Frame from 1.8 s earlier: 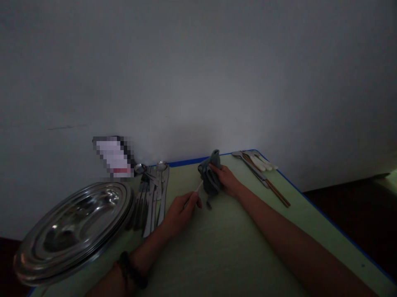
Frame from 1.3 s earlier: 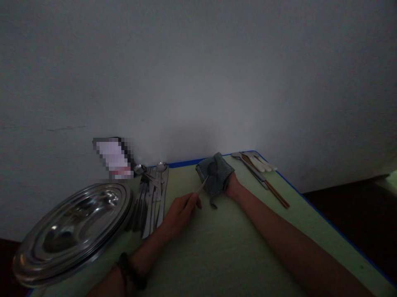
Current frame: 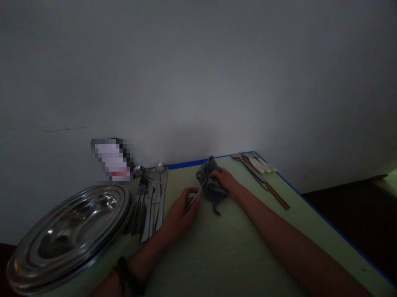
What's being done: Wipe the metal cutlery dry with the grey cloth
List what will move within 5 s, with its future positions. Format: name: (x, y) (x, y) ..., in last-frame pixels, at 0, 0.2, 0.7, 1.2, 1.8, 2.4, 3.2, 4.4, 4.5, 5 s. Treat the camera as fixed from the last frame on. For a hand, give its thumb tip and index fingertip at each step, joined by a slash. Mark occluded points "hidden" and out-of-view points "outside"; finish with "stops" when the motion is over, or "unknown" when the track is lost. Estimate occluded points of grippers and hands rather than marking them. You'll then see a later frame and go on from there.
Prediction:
left hand: (201, 199)/(201, 194) (200, 200)/(200, 189) (200, 202)/(202, 191) (200, 206)/(206, 208) (198, 204)/(202, 205) (200, 207)/(205, 209) (200, 207)/(205, 209) (195, 200)/(201, 203) (197, 201)/(203, 205) (196, 195)/(196, 191)
right hand: (209, 174)/(208, 173) (206, 172)/(205, 171) (213, 178)/(210, 174) (206, 171)/(205, 172) (206, 174)/(205, 171) (205, 174)/(205, 172) (210, 164)/(205, 170) (206, 176)/(204, 170) (204, 177)/(203, 169) (212, 164)/(209, 167)

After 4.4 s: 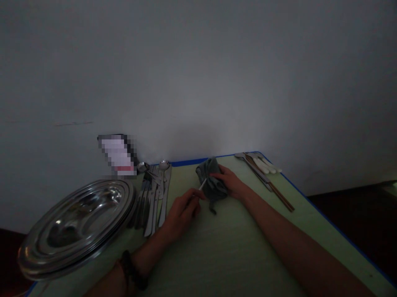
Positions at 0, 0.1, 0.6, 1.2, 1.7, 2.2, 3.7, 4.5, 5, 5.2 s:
grey cloth: (212, 181) (209, 180) (214, 174) (204, 182) (199, 183) (197, 186) (205, 179) (205, 182) (210, 178) (206, 181)
metal spoon: (201, 187) (200, 187) (201, 186) (201, 177) (200, 175) (199, 171) (198, 196) stops
left hand: (198, 197)/(203, 200) (200, 199)/(205, 202) (199, 192)/(199, 189) (201, 195)/(203, 203) (198, 190)/(198, 204) (198, 186)/(197, 207) (202, 197)/(203, 203) (201, 194)/(202, 203) (201, 199)/(201, 202) (199, 199)/(201, 200)
right hand: (209, 174)/(207, 167) (207, 175)/(206, 167) (216, 162)/(212, 165) (203, 172)/(200, 177) (196, 179)/(196, 175) (195, 185)/(191, 182) (203, 171)/(204, 170) (204, 174)/(203, 173) (211, 163)/(207, 169) (208, 168)/(204, 174)

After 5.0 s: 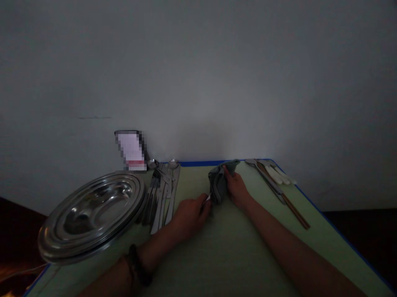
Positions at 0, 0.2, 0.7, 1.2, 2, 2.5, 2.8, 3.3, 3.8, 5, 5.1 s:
metal spoon: (209, 197) (206, 195) (210, 196) (210, 197) (209, 192) (208, 196) (208, 193) (208, 194) (208, 189) (210, 193) (209, 193)
left hand: (210, 202)/(209, 205) (207, 202)/(209, 203) (210, 203)/(207, 207) (210, 202)/(209, 209) (210, 197)/(211, 195) (210, 199)/(212, 203) (208, 195)/(211, 200) (209, 197)/(212, 203) (207, 194)/(210, 198) (208, 197)/(211, 203) (208, 196)/(212, 202)
right hand: (222, 167)/(217, 172) (219, 171)/(214, 177) (217, 175)/(216, 171) (219, 171)/(219, 178) (220, 174)/(215, 169) (221, 168)/(217, 177) (218, 175)/(213, 171) (220, 170)/(214, 174) (231, 162)/(218, 167) (220, 171)/(218, 174) (219, 173)/(217, 173)

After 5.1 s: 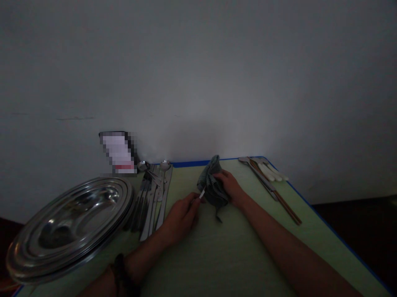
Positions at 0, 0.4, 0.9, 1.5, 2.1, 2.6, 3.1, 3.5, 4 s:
grey cloth: (213, 183) (212, 182) (210, 182) (215, 182) (210, 179) (213, 182) (209, 199) (202, 206) (227, 227)
metal spoon: (202, 195) (202, 198) (198, 193) (204, 198) (199, 192) (203, 194) (216, 219) (204, 216) (206, 206)
left hand: (200, 199)/(205, 204) (202, 205)/(203, 207) (198, 196)/(200, 203) (203, 206)/(204, 210) (198, 195)/(201, 202) (205, 202)/(205, 208) (195, 191)/(198, 199) (184, 184)/(190, 192) (186, 186)/(189, 195)
right hand: (212, 174)/(210, 174) (211, 171)/(209, 179) (210, 175)/(205, 171) (212, 172)/(209, 174) (214, 166)/(207, 174) (212, 170)/(209, 173) (199, 193)/(197, 194) (189, 198)/(196, 205) (212, 219)/(217, 227)

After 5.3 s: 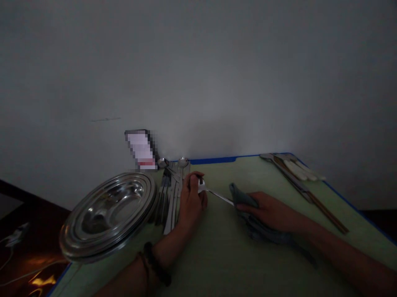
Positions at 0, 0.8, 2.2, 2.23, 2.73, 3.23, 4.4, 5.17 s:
grey cloth: (256, 219) (246, 200) (249, 203) (249, 203) (249, 203) (237, 207) stops
metal spoon: (225, 199) (213, 194) (291, 166) (291, 166) hidden hidden hidden hidden
left hand: (196, 175)/(201, 177) (193, 173)/(198, 178) (227, 192)/(229, 194) (227, 192)/(229, 194) (227, 194)/(229, 194) (202, 193)/(194, 180) (191, 173)/(191, 173) unknown
right hand: (235, 206)/(244, 216) (239, 183)/(238, 169) (284, 164)/(285, 169) (284, 165)/(285, 169) (276, 168)/(276, 161) (228, 198)/(229, 195) (234, 195)/(230, 193) (234, 195)/(230, 192)

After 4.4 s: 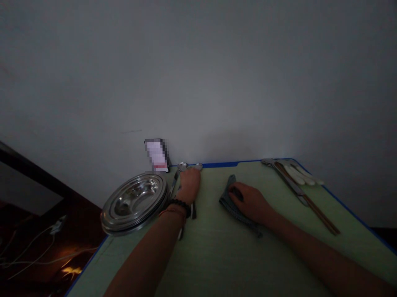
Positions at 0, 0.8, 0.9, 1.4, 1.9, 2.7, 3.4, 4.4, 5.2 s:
grey cloth: (234, 204) (234, 204) (234, 204) (234, 204) (237, 203) (247, 182) (236, 184) (234, 183) (246, 180)
metal spoon: hidden hidden hidden (197, 187) (208, 181) (211, 180) (217, 183) (222, 193) (231, 187)
right hand: (231, 194)/(229, 193) (231, 194)/(229, 192) (232, 194)/(229, 193) (233, 193)/(230, 192) (228, 198)/(237, 192) (252, 178)/(250, 176) (248, 179)/(246, 174) (240, 178)/(237, 175) (252, 168)/(244, 172)

